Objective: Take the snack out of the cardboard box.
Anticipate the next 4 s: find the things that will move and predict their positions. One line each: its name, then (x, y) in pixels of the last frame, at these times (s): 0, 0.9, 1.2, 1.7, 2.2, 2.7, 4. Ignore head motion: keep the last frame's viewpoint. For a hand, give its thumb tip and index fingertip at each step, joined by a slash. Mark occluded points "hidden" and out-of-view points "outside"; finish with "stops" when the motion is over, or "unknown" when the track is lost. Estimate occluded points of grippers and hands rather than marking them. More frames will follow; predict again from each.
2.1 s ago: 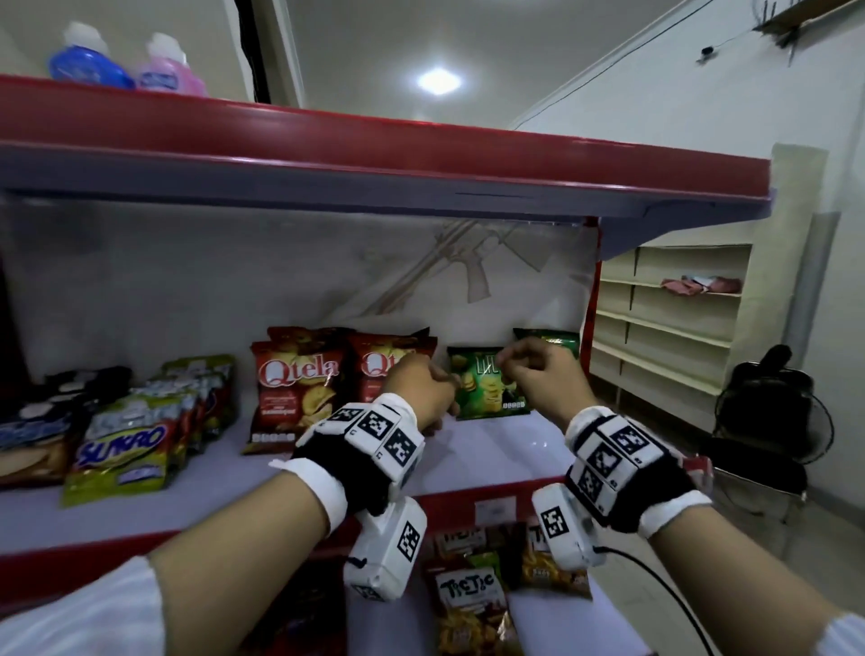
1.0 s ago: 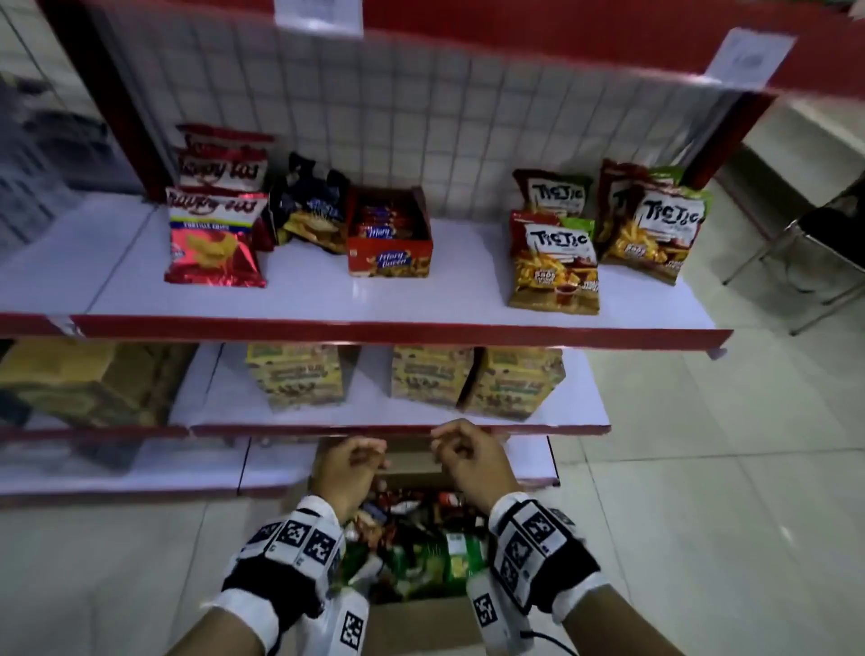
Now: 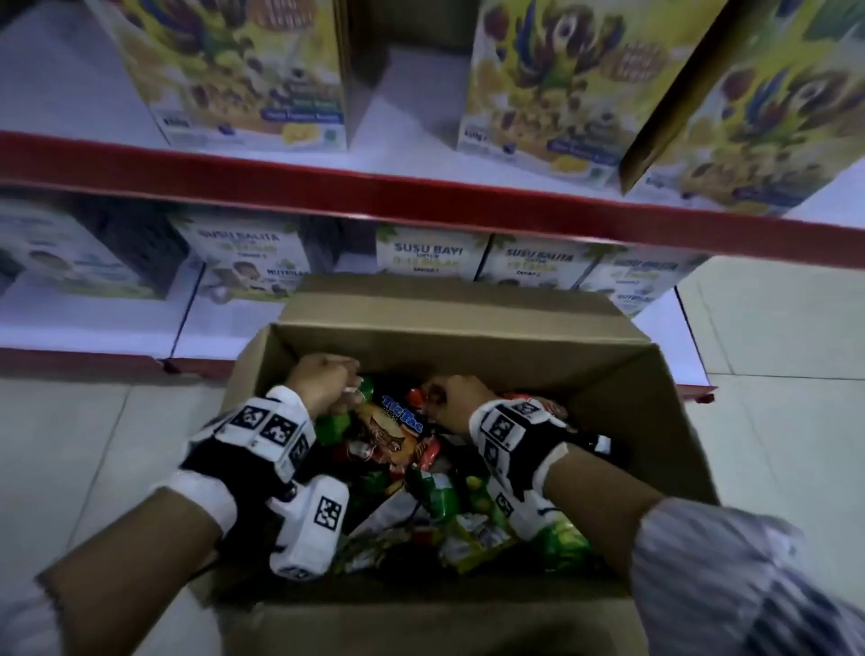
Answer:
red Qtela chips bag: (420, 399) (449, 390) (403, 385) (419, 375) (451, 292) (451, 353) (408, 330)
green Chitato Lite bag: (565, 545) (565, 545) (565, 545) (565, 545) (565, 545) (565, 545) (550, 519)
left hand: (349, 366)/(360, 369) (418, 350)/(434, 371) (378, 335)/(402, 333) (385, 322)/(415, 309) (371, 336)/(317, 257) (421, 396)/(388, 291) (392, 309)/(383, 273)
right hand: (428, 404)/(432, 400) (430, 400)/(465, 380) (452, 346)/(464, 320) (457, 361)/(457, 319) (512, 316)/(524, 305) (487, 395)/(491, 308) (543, 454)/(541, 418)

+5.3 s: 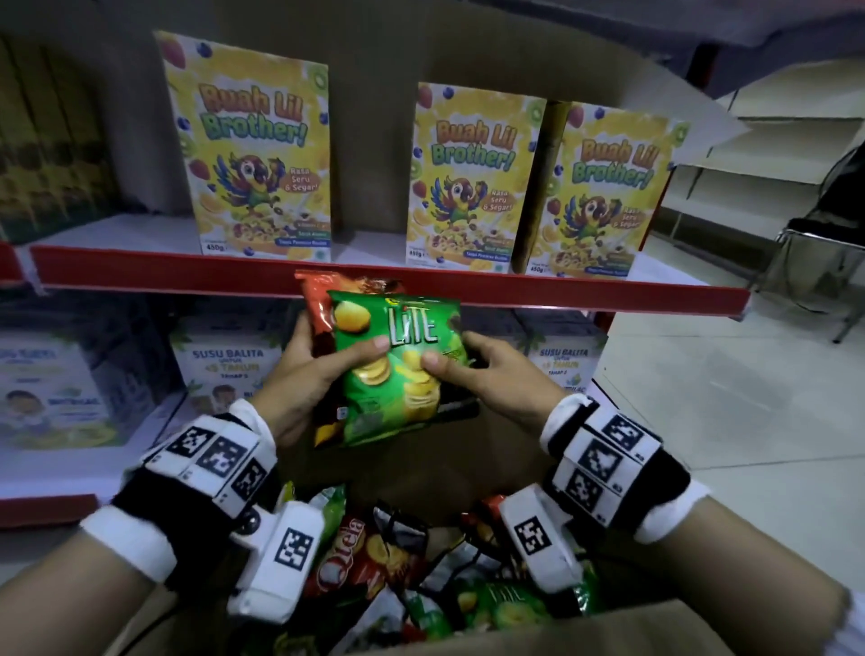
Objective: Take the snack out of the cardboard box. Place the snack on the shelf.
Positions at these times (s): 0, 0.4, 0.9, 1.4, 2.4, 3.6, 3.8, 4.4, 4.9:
red Qtela chips bag: (322, 304) (244, 314) (222, 311) (255, 304) (265, 251) outside hidden hidden hidden
green Chitato Lite bag: (399, 365) (320, 380) (295, 375) (336, 355) (353, 286) outside hidden hidden hidden
black TicTac snack packet: hidden hidden (385, 531) (482, 282) (451, 306) outside hidden hidden hidden
left hand: (385, 342)/(355, 301) (302, 351)/(291, 310) (279, 346)/(275, 304) (317, 331)/(300, 292) (336, 285)/(320, 256) outside unknown
right hand: (421, 358)/(428, 344) (409, 604)/(378, 543) (403, 507)/(393, 503) (497, 262)/(489, 247) (438, 324)/(453, 273) outside unknown

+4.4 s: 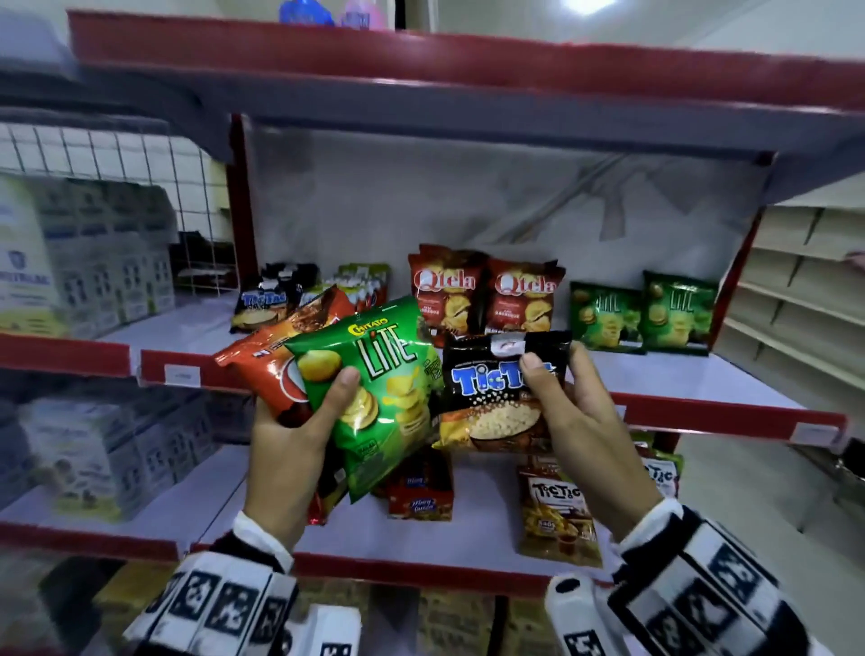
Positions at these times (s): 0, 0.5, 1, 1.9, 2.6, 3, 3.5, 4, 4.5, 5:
red Qtela chips bag: (270, 363) (36, 267) (6, 228) (210, 227) (514, 302) (519, 319) (514, 320) (511, 319) stops
green Chitato Lite bag: (372, 392) (173, 304) (126, 272) (289, 277) (662, 276) (696, 316) (678, 330) stops
black TicTac snack packet: (500, 390) (355, 278) (251, 306) hidden hidden hidden hidden hidden hidden (248, 311)
left hand: (343, 386)/(329, 360) (127, 272)/(117, 264) (78, 247)/(80, 238) (239, 243)/(271, 237) (526, 296)/(509, 282) (525, 314)/(494, 299) (518, 315)/(488, 304) (515, 313)/(474, 296) (501, 295)/(469, 278) (432, 326)/(433, 337)
right hand: (520, 360)/(521, 338) (353, 250)/(358, 240) (262, 288)/(280, 277) (300, 265)/(338, 206) (663, 271)/(726, 207) (706, 321)/(721, 300) (683, 338)/(707, 328) (693, 314)/(724, 319) (659, 272)/(660, 268) (548, 316)/(544, 317)

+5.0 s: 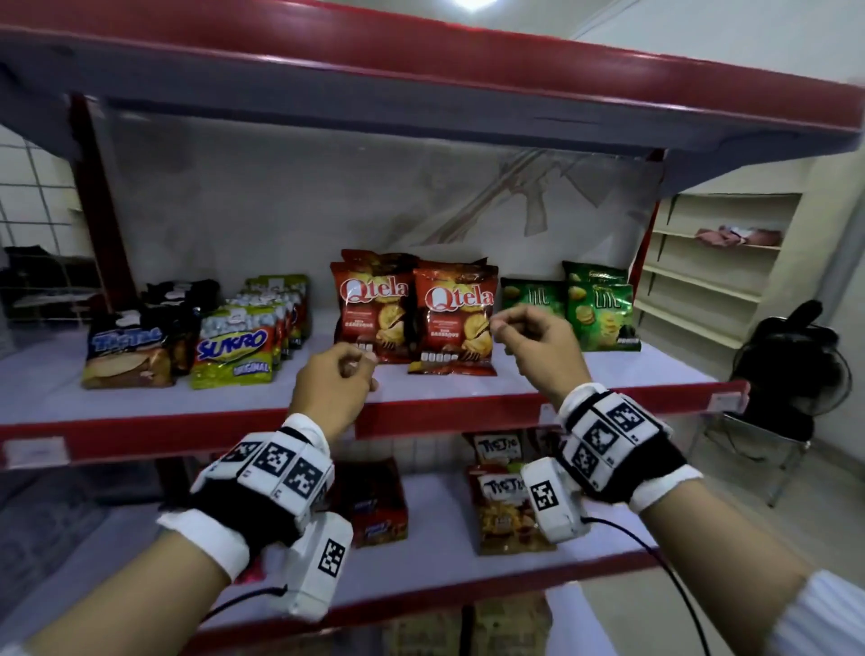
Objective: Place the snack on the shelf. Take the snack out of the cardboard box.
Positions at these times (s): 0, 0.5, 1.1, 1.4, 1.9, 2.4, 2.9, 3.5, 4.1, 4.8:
left hand: (372, 350)/(375, 362) (311, 553)/(320, 568) outside outside outside outside outside outside outside outside
right hand: (496, 327)/(493, 328) (408, 554)/(401, 556) outside outside outside outside outside outside outside outside

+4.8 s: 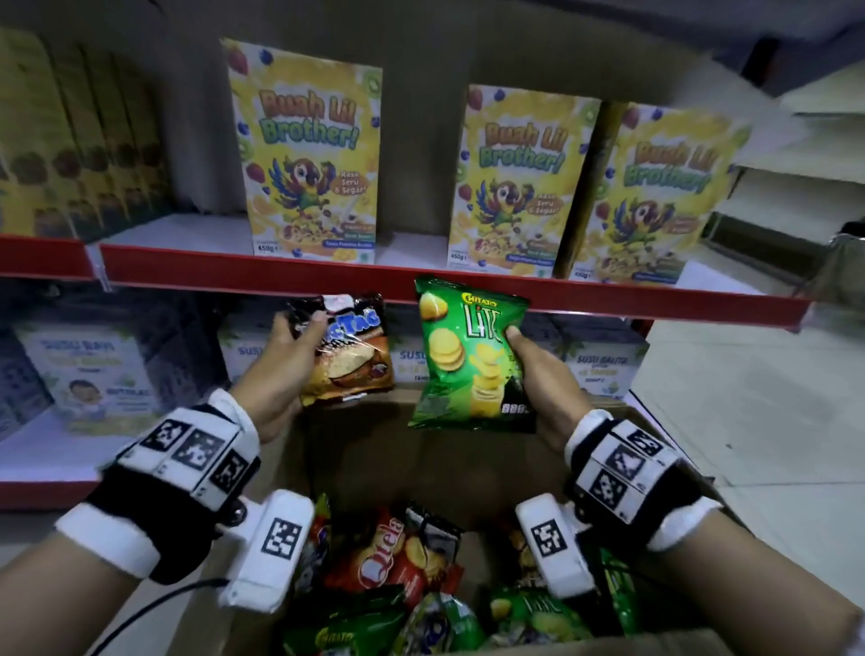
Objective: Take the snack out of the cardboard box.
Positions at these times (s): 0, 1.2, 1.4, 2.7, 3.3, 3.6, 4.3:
black TicTac snack packet: (343, 349) (206, 361) (201, 346) (337, 330) (346, 333) (344, 328) (347, 259)
green Chitato Lite bag: (472, 356) (288, 390) (282, 369) (368, 276) (385, 283) (383, 271) (417, 272)
green Chitato Lite bag: hidden (334, 647) (364, 562) (448, 353) (460, 361) (456, 355) (521, 292)
left hand: (322, 308)/(285, 307) (269, 376)/(240, 350) (268, 355)/(238, 331) (416, 351)/(334, 301) (421, 363)/(337, 299) (414, 357)/(333, 298) (415, 275)/(386, 247)
right hand: (501, 329)/(485, 338) (367, 631)/(354, 591) (389, 526)/(369, 508) (487, 328)/(479, 323) (502, 317)/(486, 326) (501, 322)/(501, 329) (544, 269)/(543, 254)

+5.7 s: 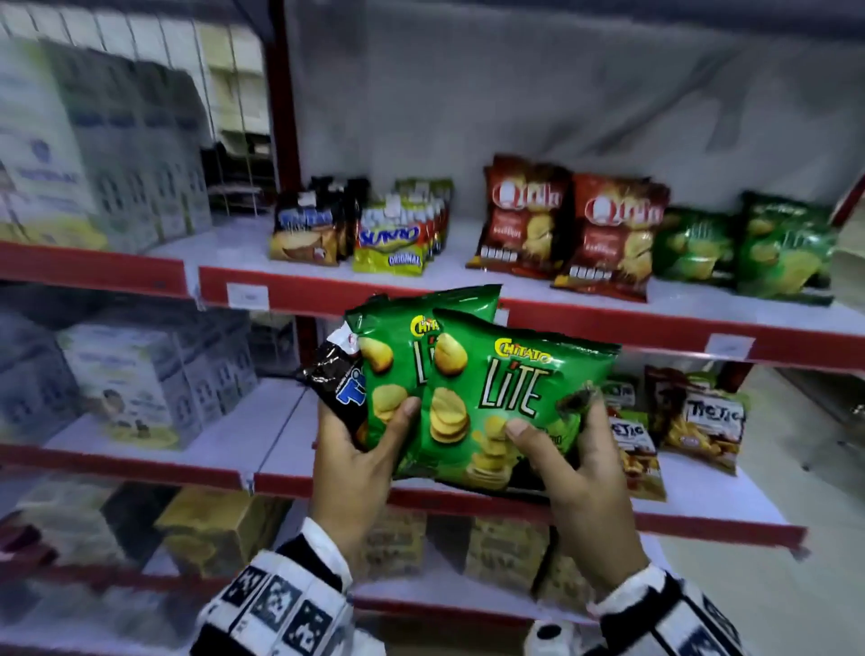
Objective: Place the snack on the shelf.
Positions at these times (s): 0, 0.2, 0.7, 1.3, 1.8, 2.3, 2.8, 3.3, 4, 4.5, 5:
black TicTac snack packet: (339, 381) (305, 321) (400, 242) (554, 210) (597, 207) (731, 207) (692, 234) (694, 238) (618, 206) (340, 176) (297, 230)
green Chitato Lite bag: (392, 365) (356, 293) (520, 221) (711, 184) (764, 184) (848, 215) (841, 247) (839, 258) outside hidden hidden
green Chitato Lite bag: (507, 406) (490, 370) (709, 247) (717, 238) (709, 251) (702, 252) stops
left hand: (403, 407)/(367, 356) (378, 345)/(347, 292) (475, 270)/(438, 225) (617, 226)/(565, 198) (662, 225)/(611, 193) (786, 202)/(721, 192) (712, 248)/(690, 225) (711, 256)/(688, 233) (595, 228)/(591, 204) (261, 219)/(257, 217) (231, 258)/(233, 287)
right hand: (513, 433)/(540, 374) (499, 392)/(527, 323) (741, 259)/(755, 230) (742, 226)/(761, 210) (740, 230)/(773, 222) (825, 236)/(836, 165) (840, 272)/(843, 236) (838, 266)/(863, 220) (631, 173)/(615, 148) (357, 159)/(364, 141) (300, 209)/(322, 197)

